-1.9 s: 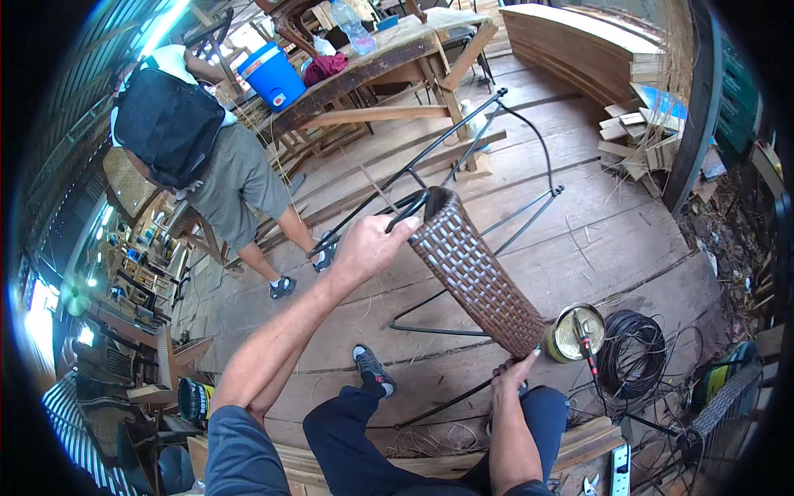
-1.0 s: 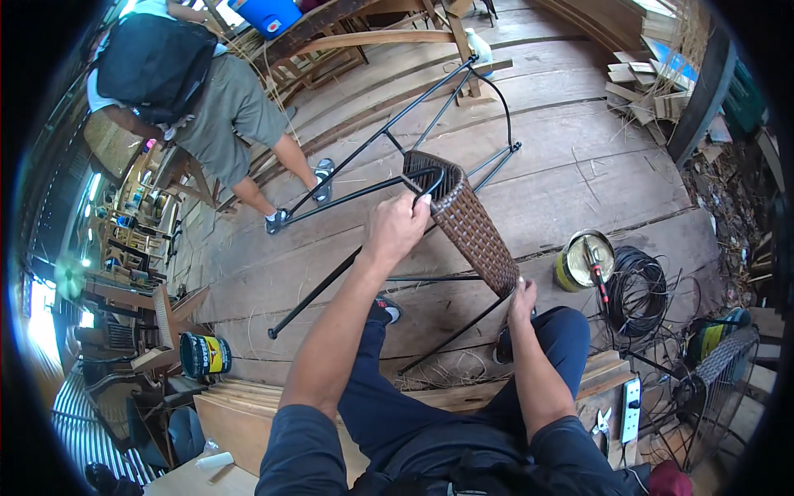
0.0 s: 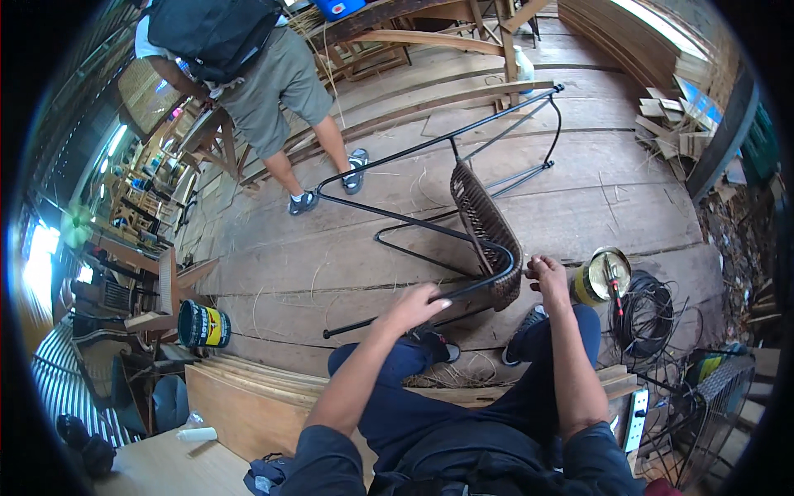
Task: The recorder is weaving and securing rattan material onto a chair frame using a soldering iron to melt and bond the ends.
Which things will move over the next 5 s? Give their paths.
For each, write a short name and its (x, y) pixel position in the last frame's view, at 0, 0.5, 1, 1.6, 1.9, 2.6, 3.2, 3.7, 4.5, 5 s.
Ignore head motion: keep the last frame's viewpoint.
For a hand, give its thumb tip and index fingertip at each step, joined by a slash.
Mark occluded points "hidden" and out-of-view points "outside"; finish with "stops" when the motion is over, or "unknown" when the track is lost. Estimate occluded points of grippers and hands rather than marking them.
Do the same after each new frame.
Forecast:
metal chair frame with woven rattan seat: (486, 233) (498, 229) (500, 228) (505, 234) (507, 244) (489, 247) (493, 245) (504, 240) (520, 239) (530, 235)
left hand: (446, 303)/(436, 299) (367, 320)/(360, 335) (363, 321)/(355, 344) (377, 360)/(362, 376) (391, 389)/(371, 398) (390, 410)/(361, 415) (392, 404)/(356, 411) (408, 426)/(370, 421) outside/(491, 469) outside/(530, 477)
right hand: (535, 257)/(529, 258) (491, 243)/(504, 249) (489, 241)/(509, 252) (440, 253)/(454, 256) (455, 282)/(470, 279) (474, 292)/(481, 295) (518, 280)/(521, 300) (555, 265)/(538, 289) (604, 286)/(577, 293) (614, 287)/(585, 295)

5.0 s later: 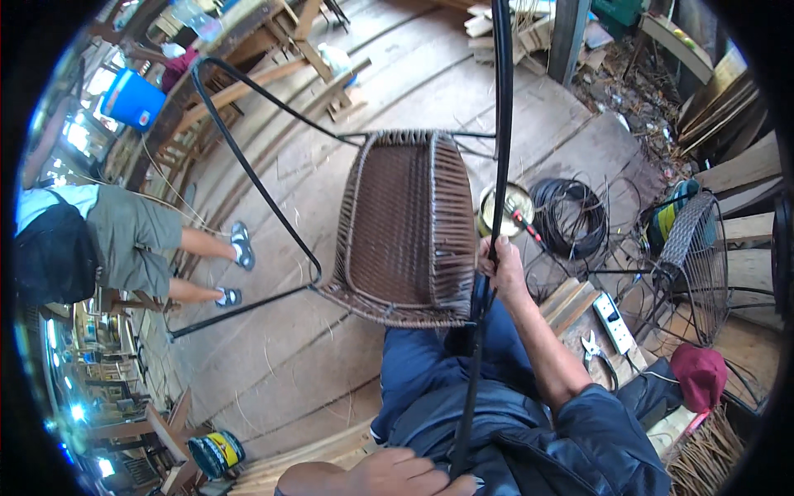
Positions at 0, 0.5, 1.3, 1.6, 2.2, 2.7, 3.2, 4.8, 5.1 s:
metal chair frame with woven rattan seat: (403, 226) (391, 250) (377, 274) (394, 267) (401, 265) stops
small metal knife: hidden hidden hidden hidden hidden hidden (573, 359) (465, 326) (475, 326)
left hand: outside/(464, 491) outside outside (653, 474)/(629, 471) (557, 403)/(572, 355) (472, 361)/(473, 354) (487, 384)/(486, 379) (457, 342)/(454, 328) (464, 333)/(465, 324)
right hand: (504, 233)/(481, 255) (509, 241)/(486, 264) (500, 245)/(476, 269) (509, 205)/(492, 231) (586, 248)/(581, 242) (583, 357)/(585, 356) (567, 368)/(570, 364) (523, 294)/(519, 291) (514, 294)/(514, 296)

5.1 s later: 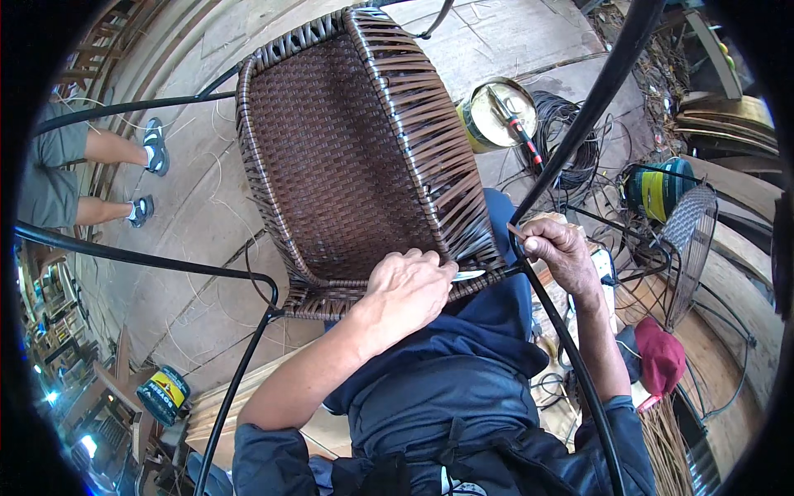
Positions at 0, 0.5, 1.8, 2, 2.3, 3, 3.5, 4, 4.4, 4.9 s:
small metal knife: (462, 277) hidden hidden hidden hidden (478, 274) (469, 266) hidden hidden hidden
left hand: (447, 285)/(446, 271) (464, 282)/(446, 284) (461, 275)/(459, 277) (470, 280)/(456, 279) (475, 280)/(456, 280) (475, 285)/(458, 277) (459, 267)/(442, 269) (472, 275)/(452, 264) (466, 276)/(452, 262) (477, 277)/(453, 269)
right hand: (523, 245)/(520, 244) (528, 230)/(520, 233) (535, 217)/(524, 219) (529, 217)/(517, 218) (515, 225)/(510, 230) (513, 238)/(522, 245) (514, 238)/(520, 247) (519, 235)/(523, 246) (522, 216)/(521, 228) (528, 210)/(523, 220)

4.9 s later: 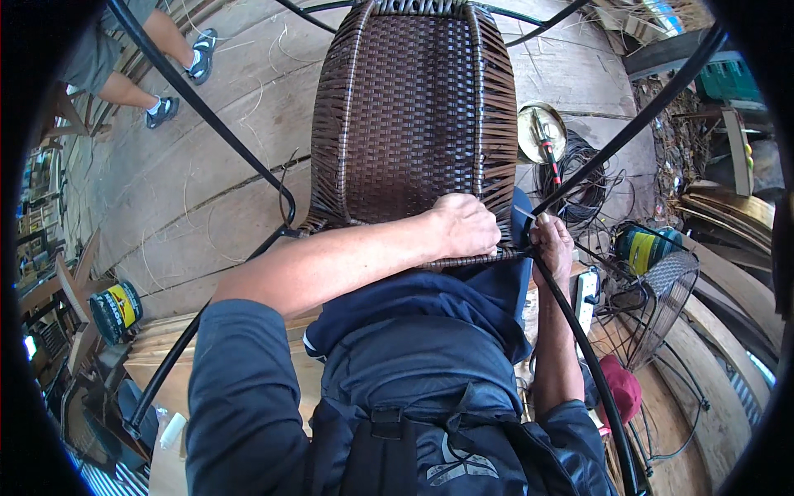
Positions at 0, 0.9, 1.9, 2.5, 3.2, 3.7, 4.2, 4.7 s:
small metal knife: hidden (491, 251) (468, 217) (471, 243) hidden hidden hidden hidden
left hand: (490, 253)/(470, 242) (488, 260)/(475, 251) (446, 230)/(436, 218) (461, 246)/(448, 243) (476, 248)/(474, 247) (471, 246)/(466, 245) (465, 248)/(458, 245) (472, 248)/(470, 246)
right hand: (545, 212)/(539, 219) (539, 234)/(543, 246) (513, 252)/(517, 251) (510, 251)/(513, 251) (516, 255)/(515, 251) (508, 256)/(506, 251) (499, 255)/(497, 250) (511, 255)/(511, 252)

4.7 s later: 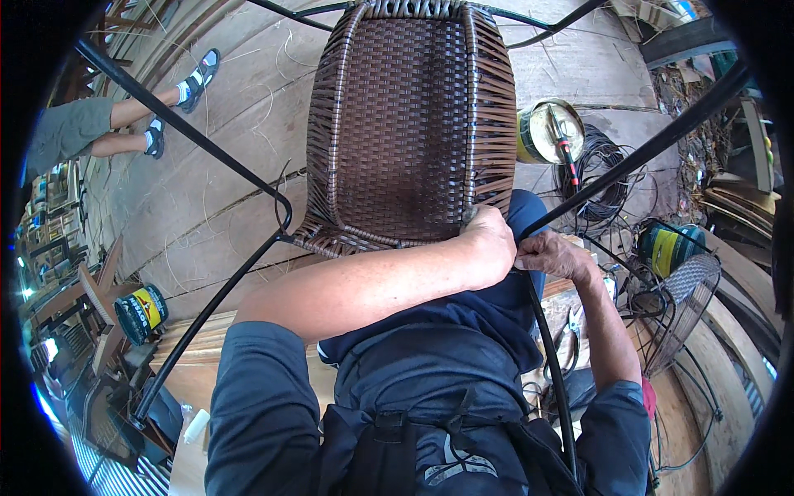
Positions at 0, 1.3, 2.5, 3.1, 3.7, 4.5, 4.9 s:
small metal knife: hidden hidden (434, 235) (483, 265) (477, 247) (482, 256) (478, 251)
left hand: (477, 261)/(477, 258) (470, 265)/(462, 263) (466, 265)/(461, 265) (468, 266)/(461, 260) (480, 267)/(461, 271) (483, 270)/(464, 260) (472, 265)/(460, 266)
right hand: (520, 266)/(521, 262) (519, 265)/(518, 261) (512, 264)/(513, 260) (583, 277)/(580, 276) (518, 346)/(533, 338) (520, 339)/(523, 340) (530, 341)/(532, 343)

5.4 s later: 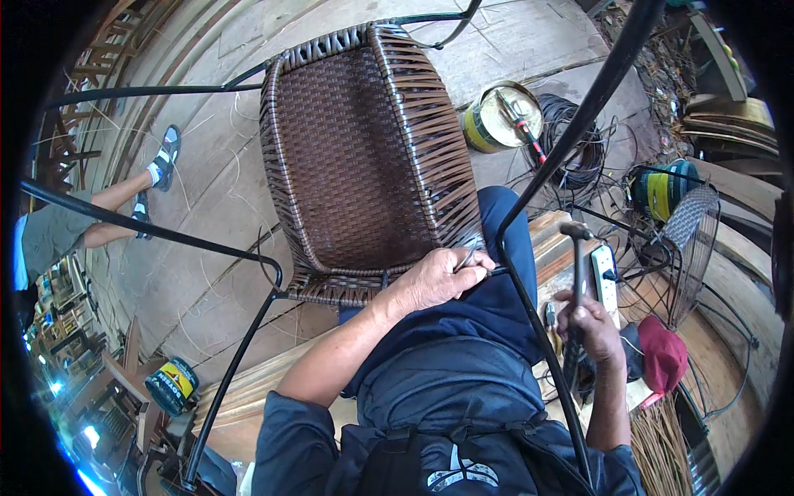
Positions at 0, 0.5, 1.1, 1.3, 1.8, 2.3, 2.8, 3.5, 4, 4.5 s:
metal chair frame with woven rattan seat: (360, 164) (364, 163) (365, 165) (367, 165) (365, 163) (364, 164) (366, 163) (360, 167) (370, 166) (378, 155)
small metal knife: (464, 260) (441, 256) (427, 270) (428, 276) (439, 258) (420, 260) (416, 262) (417, 228) (427, 202) (444, 188)
hammer: (578, 285) (557, 281) (544, 261) (545, 259) (539, 256) (525, 240) (520, 254) (554, 299) hidden hidden
left hand: (480, 275)/(470, 279) (453, 266)/(454, 281) (446, 284)/(439, 260) (447, 298)/(440, 266) (456, 263)/(448, 286) (437, 265)/(435, 290) (436, 267)/(434, 291) (436, 235)/(423, 236) (448, 208)/(436, 213) (460, 194)/(443, 205)
right hand: (570, 303)/(560, 295) (563, 303)/(574, 309) (558, 288)/(569, 288) (562, 282)/(571, 280) (557, 274)/(569, 276) (543, 261)/(561, 264) (539, 265)/(560, 263) (549, 323)/(555, 327) (537, 334)/(545, 327) (511, 188)/(503, 193)

